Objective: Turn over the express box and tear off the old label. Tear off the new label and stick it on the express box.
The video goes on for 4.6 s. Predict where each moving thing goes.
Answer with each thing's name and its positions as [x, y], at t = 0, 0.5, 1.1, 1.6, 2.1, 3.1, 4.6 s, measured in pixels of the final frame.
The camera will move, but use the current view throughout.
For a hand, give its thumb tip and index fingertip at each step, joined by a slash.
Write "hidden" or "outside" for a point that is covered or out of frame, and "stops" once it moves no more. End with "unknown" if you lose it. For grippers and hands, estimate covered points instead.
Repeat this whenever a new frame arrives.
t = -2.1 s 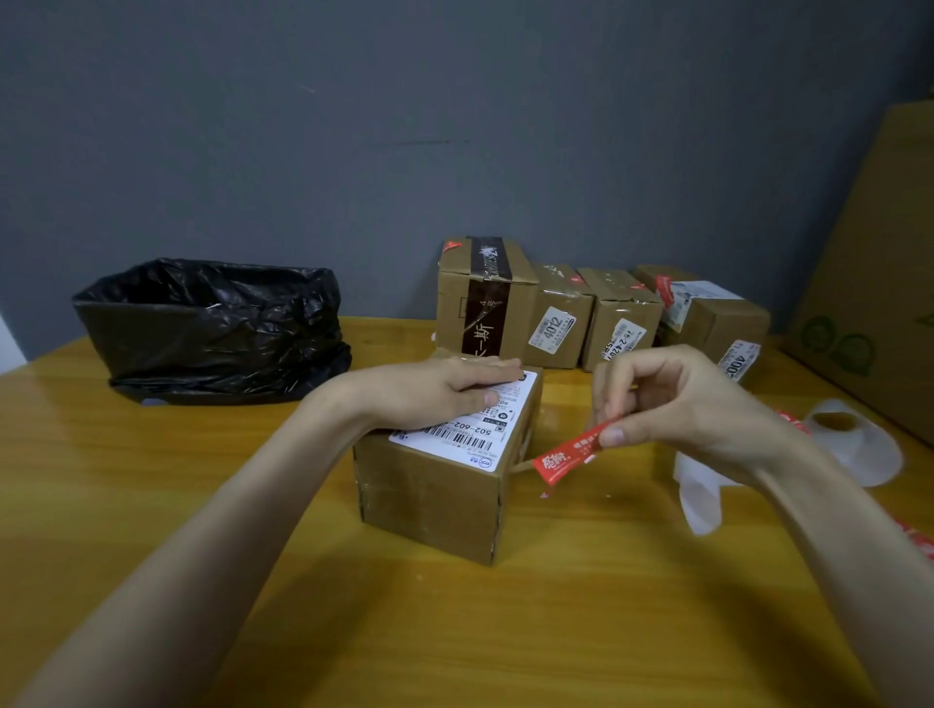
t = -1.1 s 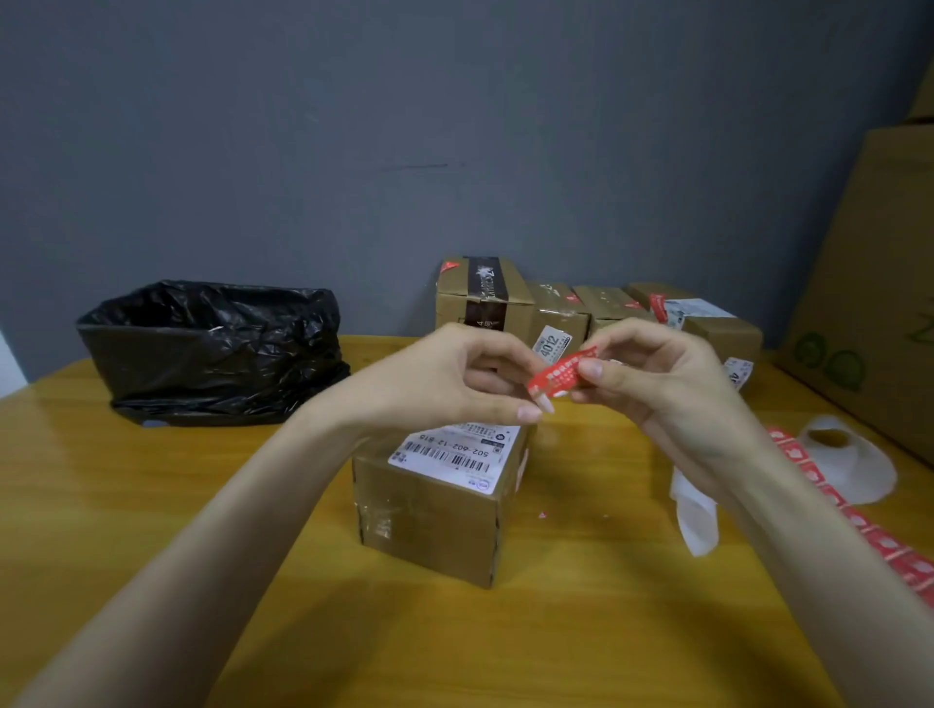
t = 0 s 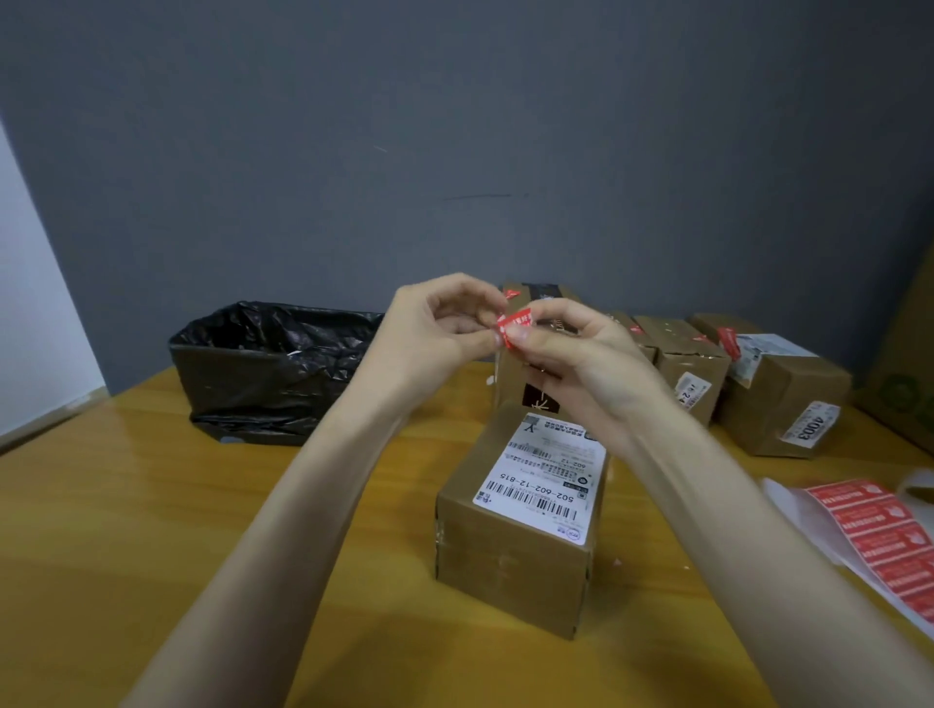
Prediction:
worn red seal sticker: [515, 326] [419, 310] [323, 299] hidden hidden hidden hidden
strip of red stickers on white backing: [880, 537] [880, 537] [880, 537] [880, 537] [880, 537] outside [747, 454]
left hand: [502, 341]/[504, 309] [420, 304]/[404, 292] [313, 291]/[310, 298] [291, 333]/[302, 321] [535, 336]/[556, 334] [865, 542]/[866, 515] [721, 473]/[733, 460]
right hand: [504, 333]/[516, 321] [433, 317]/[418, 301] [405, 327]/[404, 301] [401, 341]/[390, 331] [566, 334]/[551, 324] [871, 517]/[881, 503] [719, 460]/[716, 448]

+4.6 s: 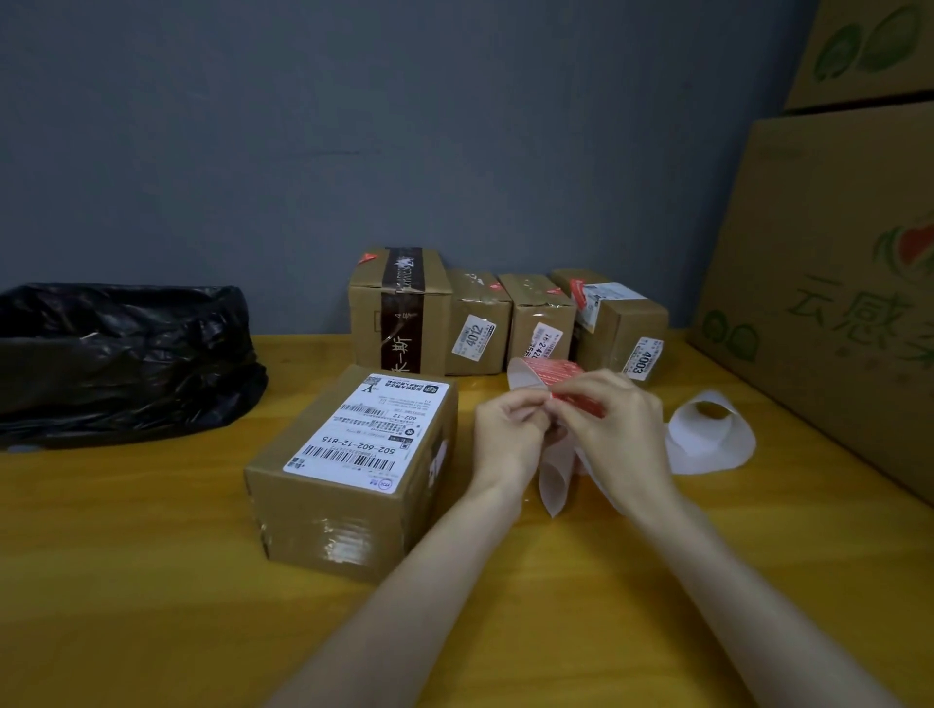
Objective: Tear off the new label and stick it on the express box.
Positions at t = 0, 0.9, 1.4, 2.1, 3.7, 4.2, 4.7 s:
small cardboard box with white shipping label: [355, 470] [355, 470] [355, 470] [355, 470] [415, 456] [419, 459] [423, 462]
strip of red stickers on white backing: [562, 387] [554, 408] [555, 403] [639, 457] stops
fresh red seal sticker: hidden [555, 381] [621, 392] [626, 345] [601, 263] [571, 265] [534, 267]
left hand: [554, 410]/[564, 396] [549, 401]/[559, 402] [509, 420]/[537, 405] [615, 342]/[628, 370] [387, 406]/[432, 391] unknown
right hand: [550, 397]/[548, 387] [568, 390]/[559, 392] [661, 383]/[653, 379] [613, 360]/[610, 363] [526, 379]/[599, 300] unknown

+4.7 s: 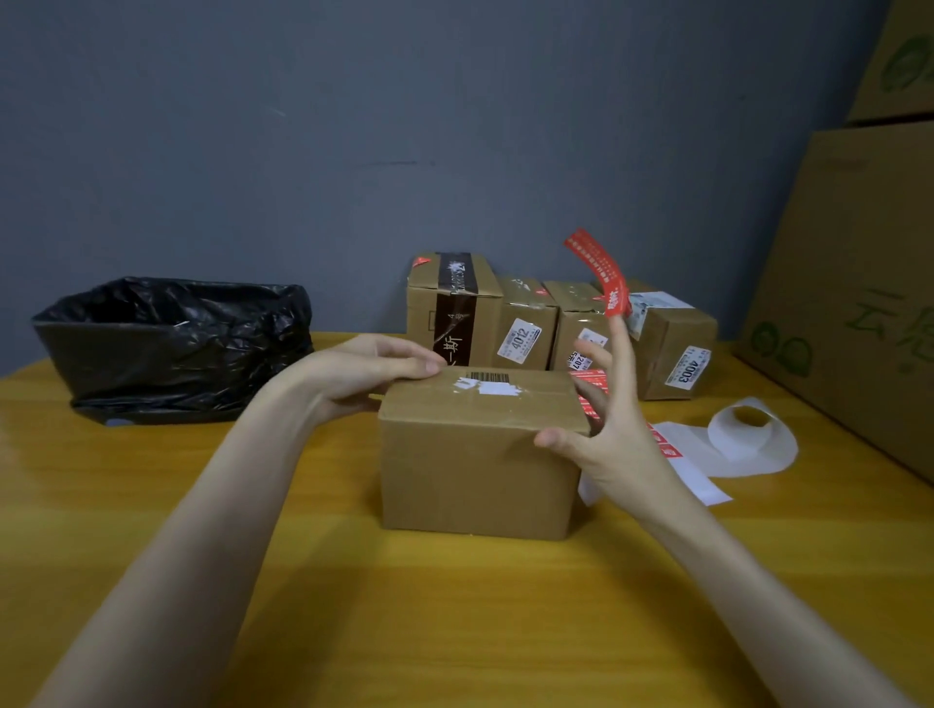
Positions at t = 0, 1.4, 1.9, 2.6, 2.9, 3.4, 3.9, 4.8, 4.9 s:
fresh red seal sticker: [601, 269] [479, 275] [484, 296] [491, 252] [541, 235] [495, 277] [490, 301] [492, 316] [492, 329]
left hand: [446, 372]/[454, 367] [447, 282]/[442, 285] [458, 300]/[451, 302] [449, 282]/[463, 282] [486, 308]/[519, 276] [496, 278]/[480, 238] [464, 289]/[466, 256] [460, 304]/[448, 295] [458, 309]/[437, 285]
right hand: [529, 456]/[608, 294] [522, 267]/[519, 274] [505, 277]/[522, 294] [485, 308]/[475, 315] [507, 280]/[506, 283] [509, 315]/[524, 311] [507, 330]/[528, 317] [523, 316]/[531, 313] [521, 327]/[538, 305]

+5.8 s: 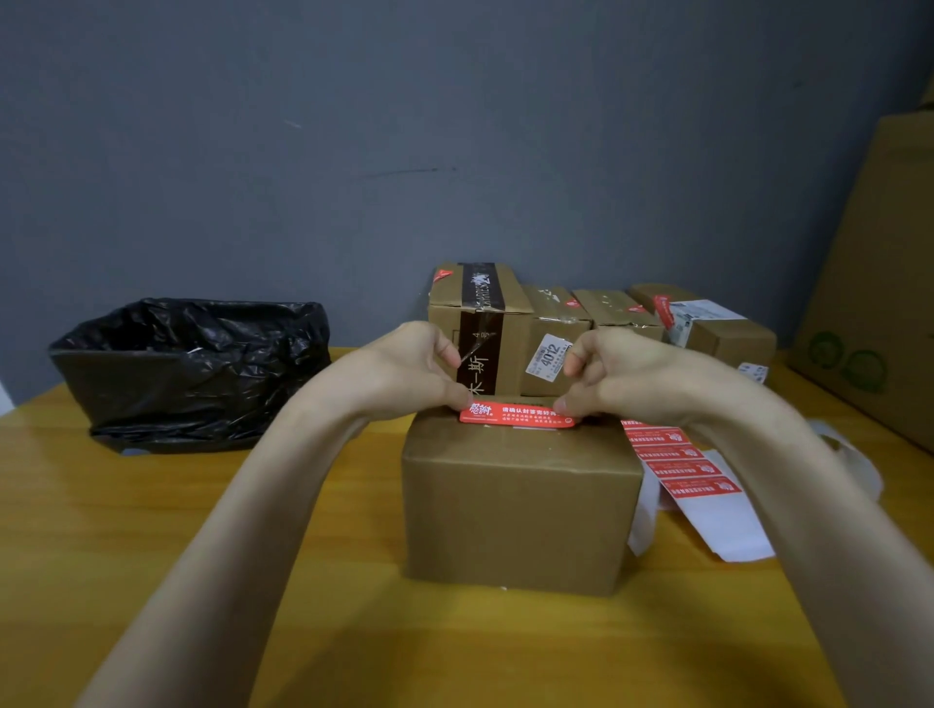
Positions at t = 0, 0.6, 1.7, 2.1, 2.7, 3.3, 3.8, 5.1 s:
small cardboard box with white shipping label: [520, 495] [520, 495] [520, 495] [520, 495] [520, 495] [409, 354] [329, 348] [383, 350]
fresh red seal sticker: [517, 415] [513, 419] [516, 425] [516, 425] [516, 425] [395, 361] [310, 316] [375, 312]
left hand: [482, 403]/[468, 370] [481, 406]/[470, 373] [494, 389]/[518, 381] [524, 520]/[525, 400] [492, 477]/[479, 390] [324, 329]/[342, 319] [377, 364]/[275, 330] [380, 397]/[321, 350]
right hand: [542, 410]/[554, 379] [535, 412]/[550, 376] [551, 352]/[517, 360] [516, 491]/[504, 393] [554, 464]/[563, 388] [608, 383]/[624, 346] [323, 450]/[372, 347] [386, 394]/[413, 371]

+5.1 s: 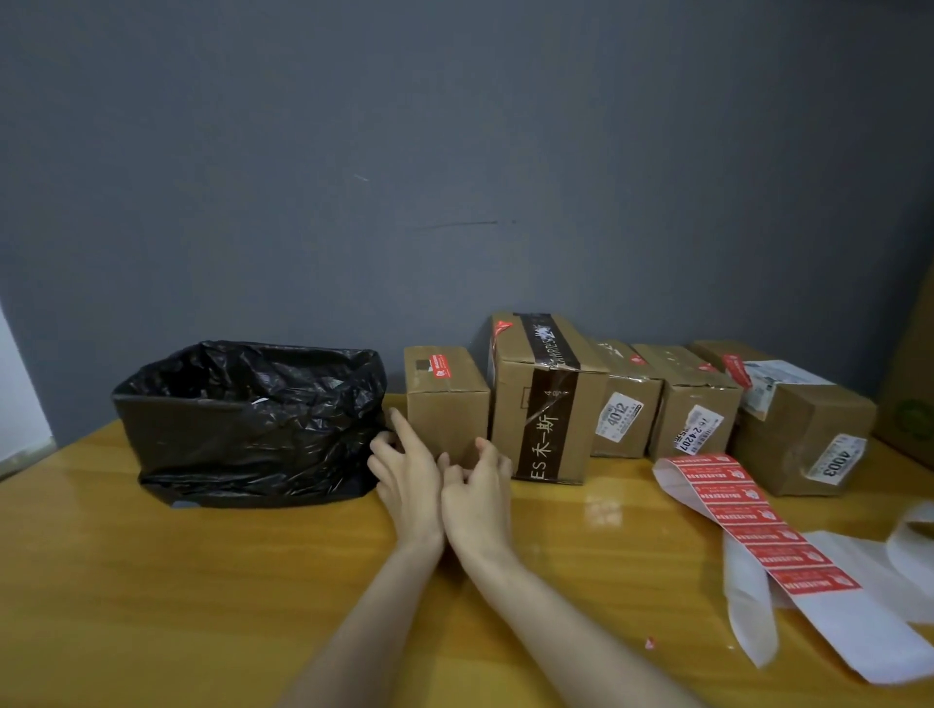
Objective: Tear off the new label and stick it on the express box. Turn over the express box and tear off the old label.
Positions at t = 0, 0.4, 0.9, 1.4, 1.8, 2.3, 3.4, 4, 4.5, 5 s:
small cardboard box with white shipping label: [447, 404] [441, 400] [439, 392] [447, 382] [444, 383] [457, 384] stops
fresh red seal sticker: [439, 365] [433, 364] [440, 359] [450, 348] stops
cardboard box with black tape: [546, 396] [546, 396] [546, 396] [546, 396] [546, 396] [542, 396] [659, 489] [623, 553] [622, 554] [622, 564]
red seal sticker: [501, 327] [501, 327] [501, 327] [501, 327] [501, 327] [501, 327] [606, 415] [572, 478] [569, 494] [569, 499]
left hand: [440, 454]/[382, 402] [435, 440]/[389, 399] [437, 439]/[403, 399] [447, 451]/[436, 425] [469, 458]/[448, 423] [492, 395]/[480, 370] [751, 667]/[698, 491] [499, 391]/[481, 375] [486, 406]/[487, 389] [471, 406]/[486, 394]
right hand: [453, 454]/[476, 428] [431, 446]/[460, 400] [430, 442]/[460, 414] [426, 420]/[469, 402] [428, 409]/[473, 406] [610, 366]/[630, 336] [673, 495]/[809, 402] [757, 627]/[808, 422] [594, 359]/[567, 360] [515, 439]/[517, 450]

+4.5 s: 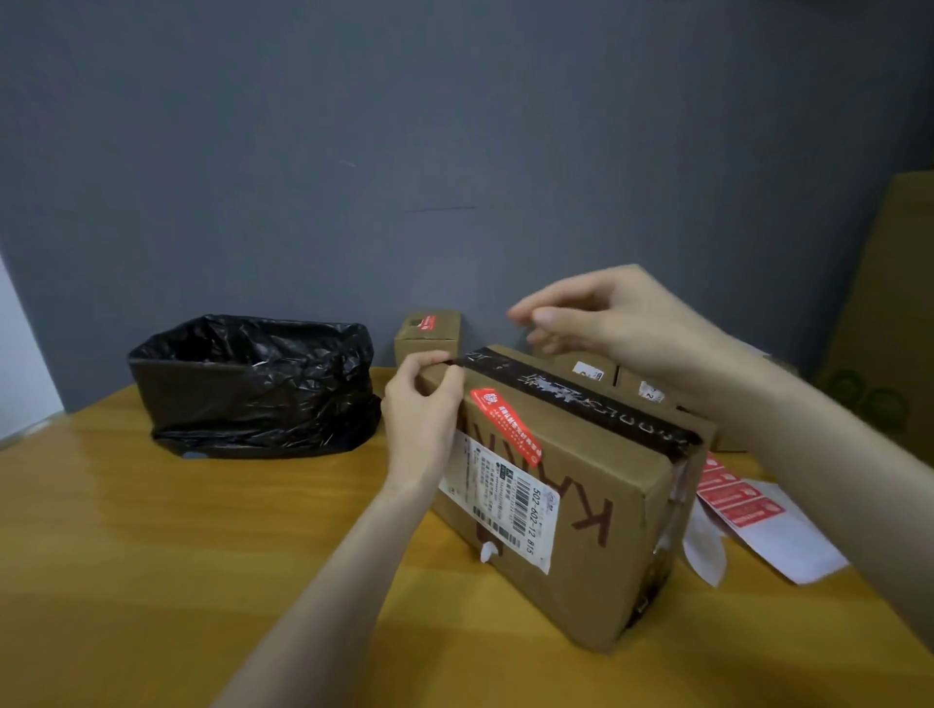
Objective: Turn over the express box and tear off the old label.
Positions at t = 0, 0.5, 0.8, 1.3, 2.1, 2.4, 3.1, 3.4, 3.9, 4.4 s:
red seal sticker: [508, 425] [507, 429] [508, 426] [506, 424] [506, 422] [500, 418] [524, 337] [555, 342] [588, 340] [574, 327]
left hand: [452, 364]/[454, 350] [440, 365]/[453, 355] [441, 364]/[452, 356] [441, 364]/[452, 355] [455, 354]/[460, 351] [456, 356]/[460, 353] [462, 286]/[458, 274] [569, 285]/[564, 272] [582, 286]/[589, 284] [567, 257]/[557, 271]
right hand: [530, 318]/[507, 319] [472, 388]/[471, 395] [470, 382]/[478, 395] [473, 382]/[463, 351] [485, 390]/[478, 388] [485, 393]/[477, 394] [521, 367]/[494, 304] [551, 366]/[505, 289] [579, 371]/[546, 304] [572, 377]/[544, 283]

